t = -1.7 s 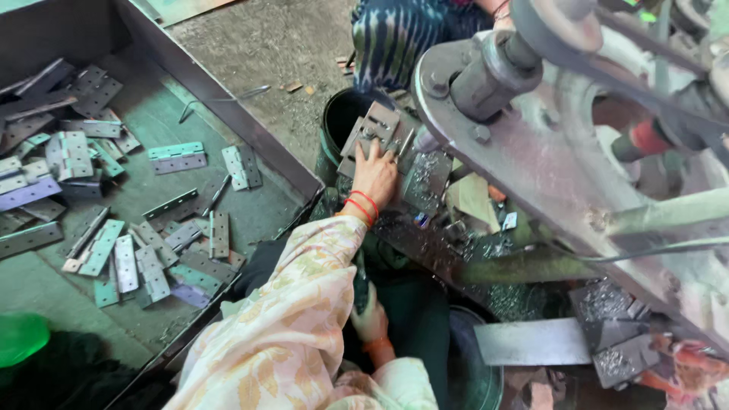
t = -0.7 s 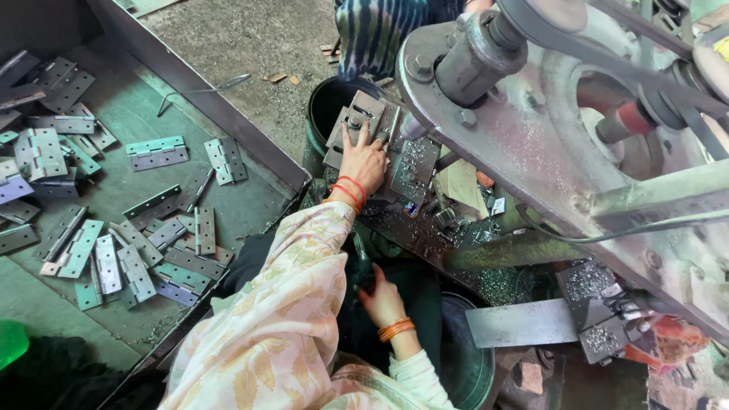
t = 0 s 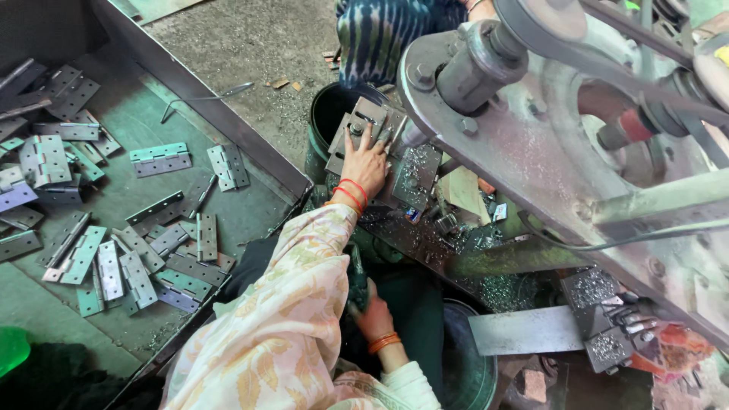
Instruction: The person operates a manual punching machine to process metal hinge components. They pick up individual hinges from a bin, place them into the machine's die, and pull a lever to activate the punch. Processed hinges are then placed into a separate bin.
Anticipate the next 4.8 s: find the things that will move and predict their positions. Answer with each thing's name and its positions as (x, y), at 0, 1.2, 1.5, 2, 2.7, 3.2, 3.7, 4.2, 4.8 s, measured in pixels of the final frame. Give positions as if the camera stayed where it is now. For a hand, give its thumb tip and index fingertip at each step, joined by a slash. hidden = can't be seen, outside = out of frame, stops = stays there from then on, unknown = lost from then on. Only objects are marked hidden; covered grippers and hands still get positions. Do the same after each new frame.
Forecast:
steel butt hinge: (396, 134) (383, 169) (378, 176) (405, 179) (384, 168) (388, 160) (388, 156) (389, 150) (393, 134)
cloth-wrapped lever handle: (357, 285) (367, 281) (366, 279) (369, 289) (369, 289) (357, 298) stops
left hand: (386, 161)/(386, 144) (378, 198)/(369, 186) (363, 209)/(366, 197) (378, 174)/(377, 166) (380, 197)/(373, 184) (375, 184)/(375, 172) (377, 177)/(376, 162) (376, 172)/(375, 165) (383, 163)/(380, 150)
right hand: (348, 302)/(368, 274) (358, 294)/(375, 267) (357, 292)/(375, 267) (419, 217)/(425, 204) (386, 242)/(391, 223) (352, 318)/(372, 286) (346, 321)/(366, 299) (343, 324)/(361, 304) (346, 318)/(367, 289)

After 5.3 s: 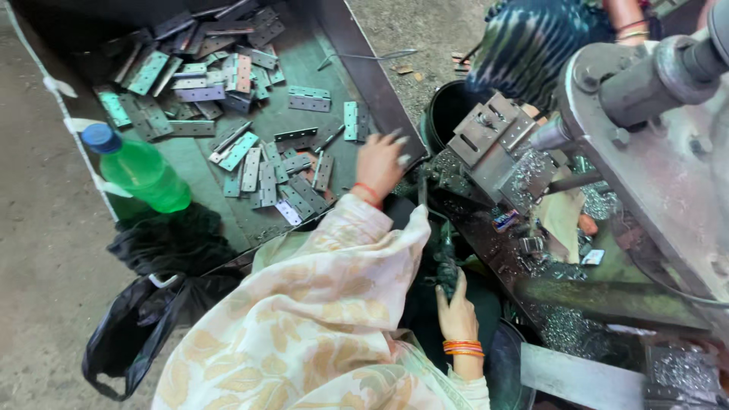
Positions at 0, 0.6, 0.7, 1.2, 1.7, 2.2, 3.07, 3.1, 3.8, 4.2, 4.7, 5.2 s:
steel butt hinge: (322, 172) (322, 172) (331, 172) (334, 165) (337, 168) (493, 161) (540, 137) (541, 137) (527, 136) (527, 131) (519, 131) (521, 129)
cloth-wrapped lever handle: (447, 273) (447, 270) (446, 270) (447, 273) (445, 273) (435, 268) (412, 270) (411, 271) (420, 270) (406, 272) (407, 274) (413, 268)
left hand: (399, 160)/(401, 147) (326, 183)/(324, 156) (324, 168)/(323, 158) (338, 178)/(328, 157) (320, 164)/(315, 147) (450, 155)/(459, 131) (484, 169)/(484, 157) (485, 168)/(486, 155) (484, 161)/(489, 150) (483, 160)/(490, 147) (483, 155)/(487, 145) (481, 154)/(489, 142)
right hand: (439, 288)/(461, 268) (440, 287)/(461, 267) (441, 288)/(461, 268) (439, 287)/(461, 267) (436, 288)/(458, 267) (424, 286)/(451, 266) (399, 288)/(426, 277) (399, 287)/(426, 277) (411, 291)/(435, 282) (392, 292)/(418, 282) (396, 295)/(421, 285) (404, 292)/(424, 291)

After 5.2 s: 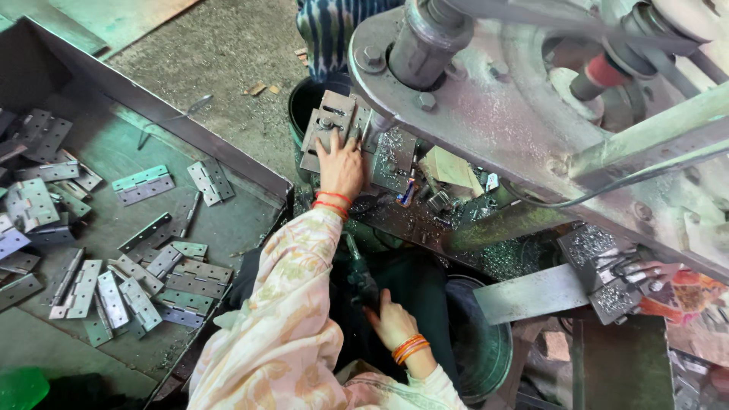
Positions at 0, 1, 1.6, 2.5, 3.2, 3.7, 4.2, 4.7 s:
steel butt hinge: (366, 132) (363, 163) (357, 175) (367, 167) (369, 154) (368, 134) (370, 130) (369, 128)
left hand: (357, 157)/(358, 142) (358, 198)/(353, 197) (352, 181)/(350, 169) (365, 189)/(358, 170) (359, 175)/(360, 162) (358, 163)/(357, 155) (360, 154)/(359, 148) (362, 160)/(359, 148)
right hand: (368, 312)/(385, 299) (372, 302)/(392, 290) (381, 288)/(394, 274) (377, 223)/(379, 205) (362, 313)/(375, 280) (354, 309)/(370, 282) (357, 313)/(374, 297) (371, 310)/(384, 275)

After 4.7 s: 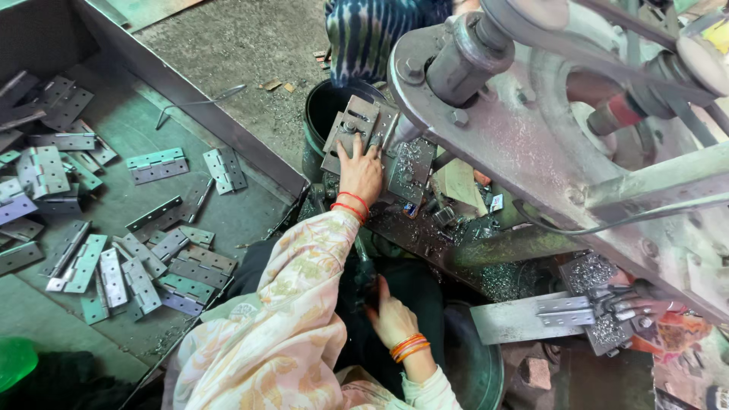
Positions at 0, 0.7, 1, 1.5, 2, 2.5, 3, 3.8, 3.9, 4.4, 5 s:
cloth-wrapped lever handle: (368, 282) (362, 292) (385, 271) stops
dark rag: hidden hidden hidden outside (498, 299) (455, 342) (472, 342) hidden hidden hidden hidden
left hand: (379, 164)/(377, 152) (370, 173)/(372, 155) (351, 162)/(361, 144) (342, 151)/(352, 133) (362, 138)/(363, 123) (355, 138)/(360, 124) (366, 140)/(368, 128) (324, 172)/(321, 166) (335, 187)/(333, 180) (358, 202)/(357, 182) (348, 208)/(346, 186)
right hand: (370, 311)/(387, 278) (360, 314)/(376, 286) (421, 310)/(434, 292) (446, 376)/(449, 374) (473, 324)/(484, 307) (456, 356)/(461, 361) (467, 370)/(472, 371) (449, 327)/(437, 331) (448, 322)/(437, 327) (434, 319)/(429, 322) (441, 343)/(436, 341)

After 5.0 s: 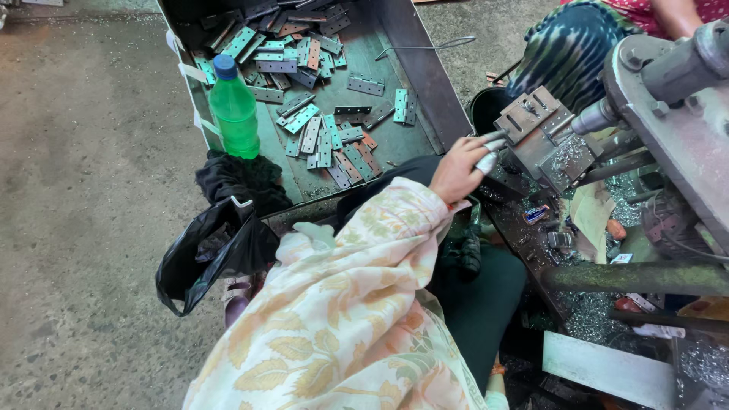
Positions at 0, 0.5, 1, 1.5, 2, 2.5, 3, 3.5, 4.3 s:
steel butt hinge: (323, 148) (323, 148) (316, 142) (478, 137) (556, 149) (559, 135) (564, 131) stops
cloth-wrapped lever handle: (469, 251) (469, 251) (469, 251) (474, 253) (466, 247) (453, 252) (461, 243) (459, 243) (464, 239)
left hand: (490, 163)/(500, 143) (345, 155)/(335, 142) (311, 147)/(301, 129) (456, 138)/(465, 111) (524, 171)/(529, 153) (528, 161)/(527, 151) (530, 156)/(535, 147) (530, 153)/(532, 146) (534, 146)/(537, 141)
right hand: (480, 355)/(475, 352) (492, 351)/(492, 343) (522, 326)/(524, 317) (471, 262)/(490, 244) (456, 261)/(487, 237) (445, 253)/(468, 247) stops

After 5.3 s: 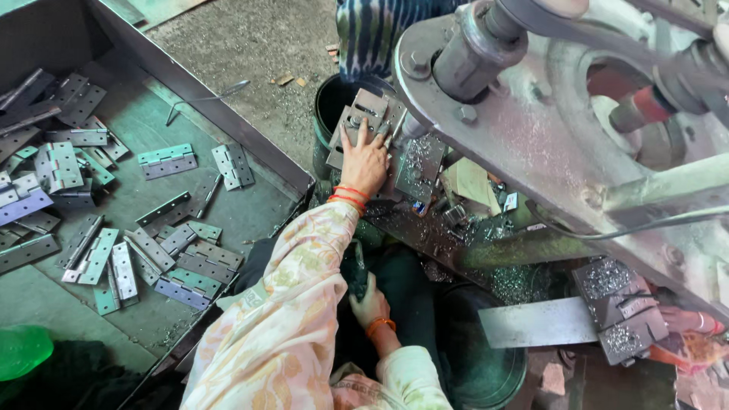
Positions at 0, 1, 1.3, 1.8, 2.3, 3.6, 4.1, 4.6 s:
steel butt hinge: (396, 130) (386, 173) (390, 188) (387, 164) (386, 151) (393, 133) (392, 132) (396, 120)
cloth-wrapped lever handle: (359, 281) (377, 282) (390, 288) (390, 288) (370, 268) (363, 280) stops
left hand: (386, 156)/(387, 142) (374, 193)/(377, 181) (376, 184)/(373, 172) (373, 177)/(369, 158) (378, 177)/(377, 166) (384, 158)/(383, 147) (384, 168)/(379, 152) (392, 161)/(388, 146)
right hand: (350, 296)/(365, 273) (364, 286)/(381, 264) (402, 237)/(415, 218) (391, 198)/(395, 176) (362, 283)/(383, 249) (355, 293)/(374, 265) (355, 289)/(371, 262) (351, 285)/(369, 262)

